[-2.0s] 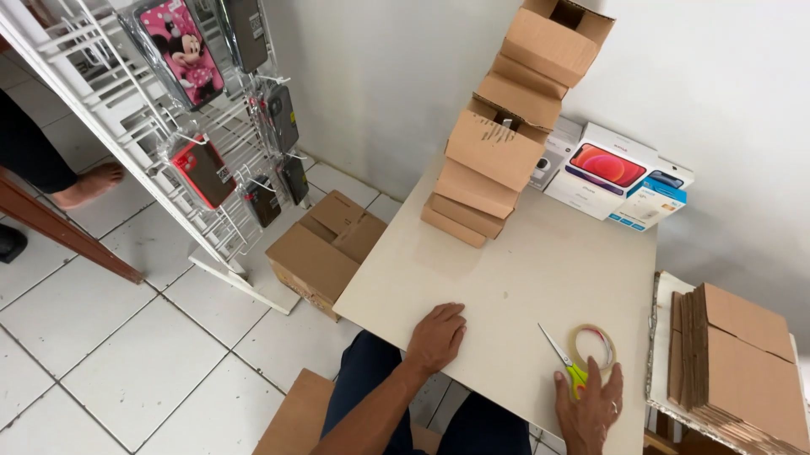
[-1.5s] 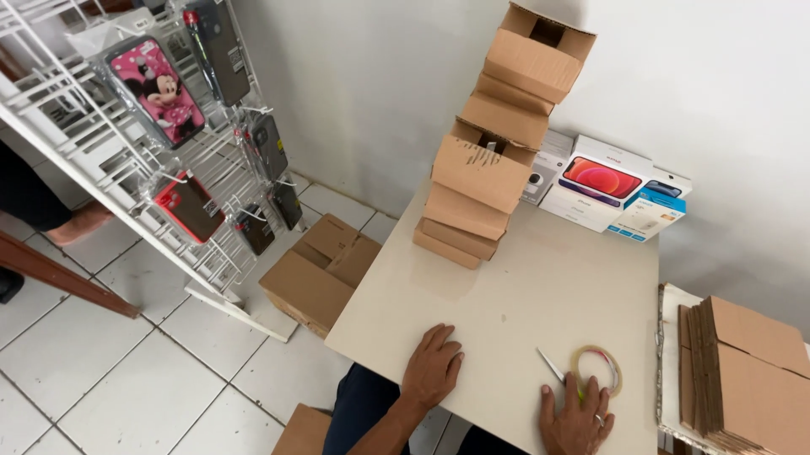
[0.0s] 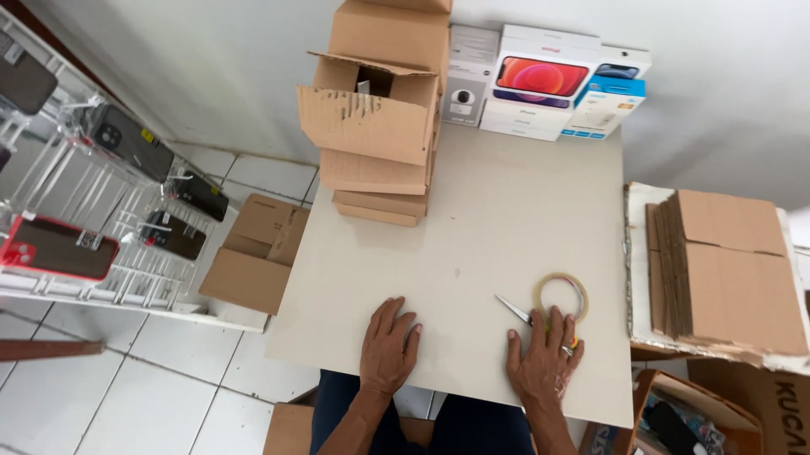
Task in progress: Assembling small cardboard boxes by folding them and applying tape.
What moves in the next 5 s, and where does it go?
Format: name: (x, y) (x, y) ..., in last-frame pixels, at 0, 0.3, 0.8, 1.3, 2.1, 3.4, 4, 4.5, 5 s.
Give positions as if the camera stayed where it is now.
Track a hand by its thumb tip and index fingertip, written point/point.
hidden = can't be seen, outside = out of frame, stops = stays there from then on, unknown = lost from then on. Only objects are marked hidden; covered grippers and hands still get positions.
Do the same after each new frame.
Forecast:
small brown cardboard box: (739, 269) (739, 269) (739, 269) (739, 269) (746, 268) (461, 311) (457, 309) (457, 294) (454, 295)
green and orange scissors: (528, 318) (528, 318) (528, 318) (528, 318) (528, 318) (528, 318) (543, 317) (557, 316) (564, 335)
roll of clear tape: (559, 298) (559, 298) (559, 298) (559, 298) (559, 298) (559, 298) (559, 298) (594, 293) (598, 294)
left hand: (417, 327)/(413, 316) (417, 330)/(412, 316) (417, 330)/(412, 317) (419, 331)/(414, 319) (423, 336)/(417, 324) (404, 322)/(383, 290) (402, 296)/(385, 278) (393, 294)/(379, 282) (403, 299)/(384, 282)
right hand: (514, 333)/(534, 313) (512, 333)/(533, 312) (512, 335)/(542, 315) (714, 296)/(785, 305) (769, 319)/outside (518, 330)/(519, 317) (544, 327)/(532, 307) (552, 332)/(548, 321) (495, 314)/(519, 271)

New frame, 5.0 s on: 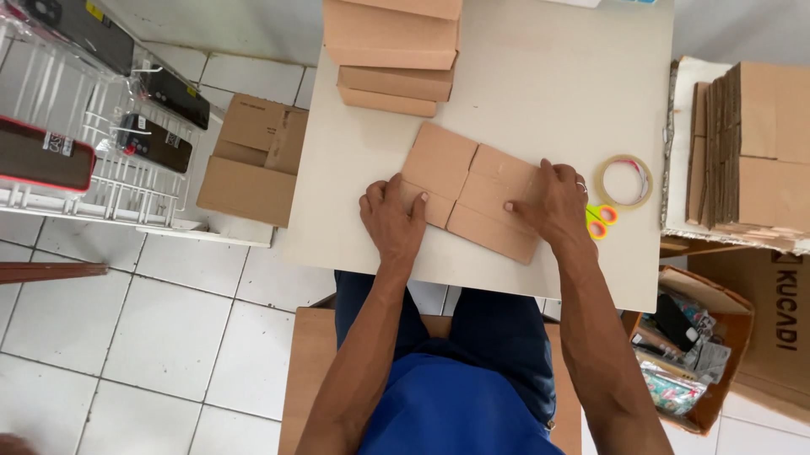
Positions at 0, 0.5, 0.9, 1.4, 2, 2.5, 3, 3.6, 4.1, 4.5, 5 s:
small brown cardboard box: (473, 191) (494, 187) (493, 228) (513, 227) (515, 222) (501, 223) (522, 210) (534, 211) (517, 201) stops
left hand: (420, 196)/(399, 178) (419, 189)/(400, 178) (422, 207)/(392, 161) (455, 237)/(459, 181) (463, 204)/(459, 198) (495, 222)/(471, 195) (484, 227)/(511, 166) (488, 267)/(507, 214) (493, 228)/(463, 174) (471, 214)/(470, 172) (469, 216)/(474, 181)
right hand: (515, 210)/(542, 163) (544, 197)/(557, 191) (537, 265)/(540, 283) (515, 259)/(521, 274) (544, 235)/(591, 227) (519, 241)/(531, 200) (568, 209)/(609, 159) (571, 177)/(567, 156) (563, 181)/(534, 169) (580, 183)/(628, 173) (546, 191)/(610, 131)

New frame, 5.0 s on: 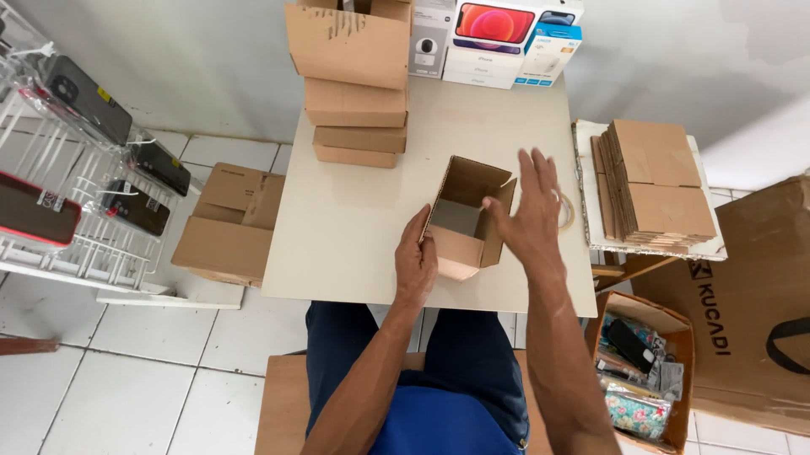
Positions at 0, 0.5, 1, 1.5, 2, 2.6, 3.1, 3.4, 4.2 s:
small brown cardboard box: (467, 217) (460, 218) (468, 219) (459, 219) (462, 221) (466, 228) (429, 220) (428, 222) (436, 229)
left hand: (426, 233)/(427, 204) (423, 227)/(414, 197) (431, 240)/(443, 202) (450, 240)/(451, 214) (452, 250)/(429, 198) (480, 268)/(441, 196) (387, 218)/(413, 215) (389, 215)/(414, 217) (395, 222)/(413, 223)
right hand: (482, 203)/(520, 155) (482, 205)/(470, 204) (502, 200)/(517, 181) (467, 237)/(463, 214) (455, 228)/(483, 212) (431, 296)/(465, 242) (418, 391)/(399, 361) (464, 310)/(457, 295) (463, 259)/(465, 254)

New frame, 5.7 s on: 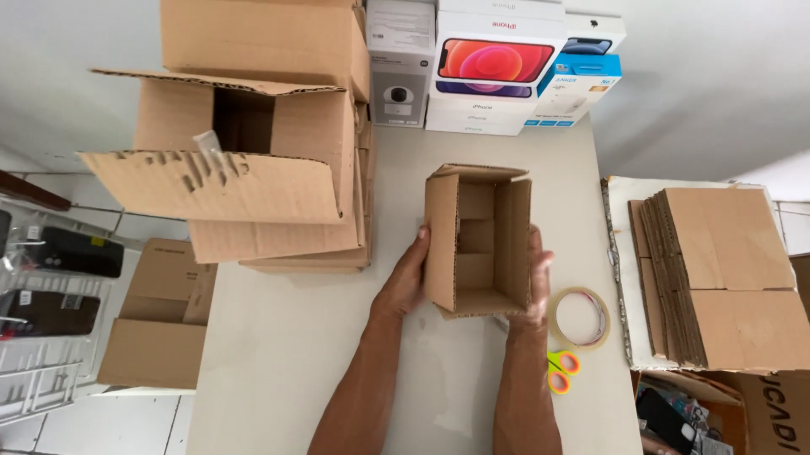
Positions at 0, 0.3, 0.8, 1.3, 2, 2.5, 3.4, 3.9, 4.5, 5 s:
small brown cardboard box: (478, 240) (464, 225) (462, 213) (460, 203) (466, 216) (483, 207) (473, 193) (459, 184) (459, 174) (467, 167)
left hand: (428, 223)/(449, 216) (414, 203)/(423, 191) (447, 210)/(422, 183) (441, 200)/(420, 173) (451, 233)/(427, 169) (458, 224)/(438, 169) (456, 215)/(427, 172) (440, 198)/(414, 163) (431, 194)/(415, 161) (469, 231)/(427, 166)
right hand: (557, 247)/(518, 208) (470, 238)/(490, 193) (454, 220)/(490, 190) (486, 204)/(490, 188) (478, 252)/(505, 198) (510, 215)/(502, 188) (496, 211)/(498, 177) (508, 245)/(488, 188) (484, 243)/(492, 181) (499, 231)/(494, 183)

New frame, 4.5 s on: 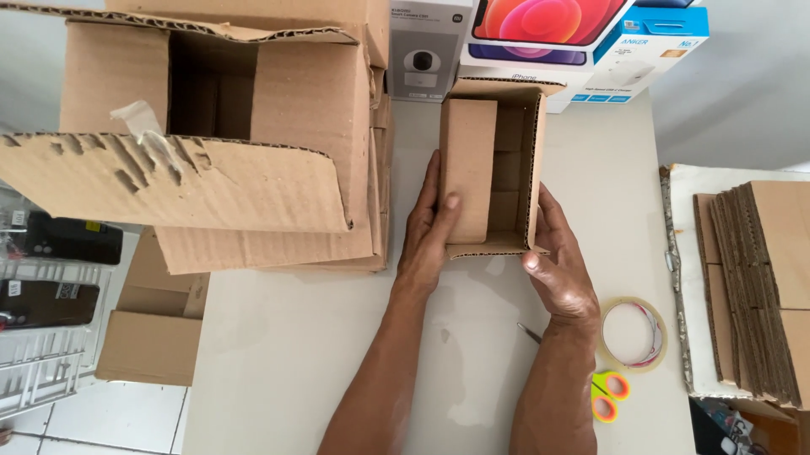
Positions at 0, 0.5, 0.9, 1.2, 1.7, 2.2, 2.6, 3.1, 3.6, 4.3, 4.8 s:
small brown cardboard box: (494, 168) (503, 159) (515, 165) (530, 184) (525, 179) (515, 172) (517, 180) (524, 197) stops
left hand: (459, 195)/(437, 150) (505, 242)/(452, 156) (509, 267)/(461, 156) (519, 303)/(474, 166) (511, 239)/(469, 159) (485, 213)/(456, 159) (493, 222)/(459, 158) (498, 245)/(473, 172) stops
right hand: (526, 259)/(532, 175) (546, 244)/(533, 178) (624, 228)/(557, 194) (538, 232)/(558, 197) (529, 225)/(552, 193) (566, 213)/(552, 190) (532, 219)/(543, 186) (518, 229)/(538, 183) (512, 229)/(537, 188) (514, 234)/(539, 193) (520, 226)/(539, 192)

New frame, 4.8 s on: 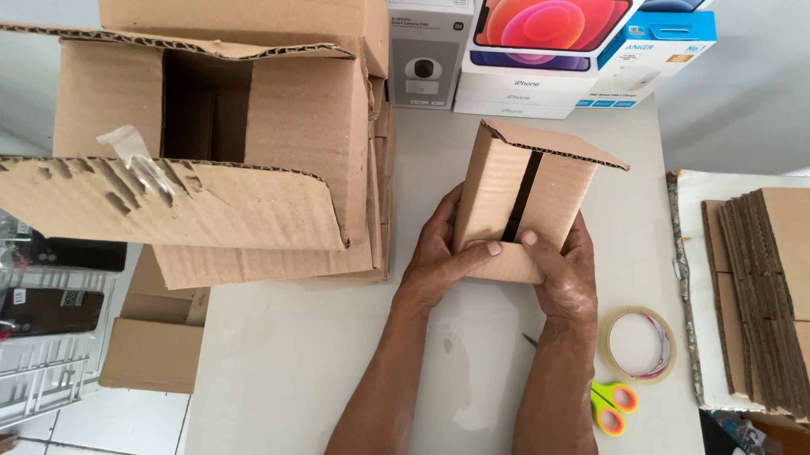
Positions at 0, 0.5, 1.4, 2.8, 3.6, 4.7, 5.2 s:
small brown cardboard box: (528, 201) (507, 203) (526, 204) (531, 198) (543, 236) (539, 211) (537, 233)
left hand: (502, 252)/(479, 180) (487, 221)/(469, 174) (517, 241)/(474, 170) (506, 232)/(469, 178) (509, 269)/(492, 218) (508, 226)/(494, 194) (495, 243)/(492, 251)
right hand: (521, 233)/(540, 197) (562, 230)/(547, 199) (576, 227)/(566, 199) (564, 220)/(625, 184) (598, 220)/(669, 190) (491, 239)/(487, 190) (505, 251)/(492, 212)

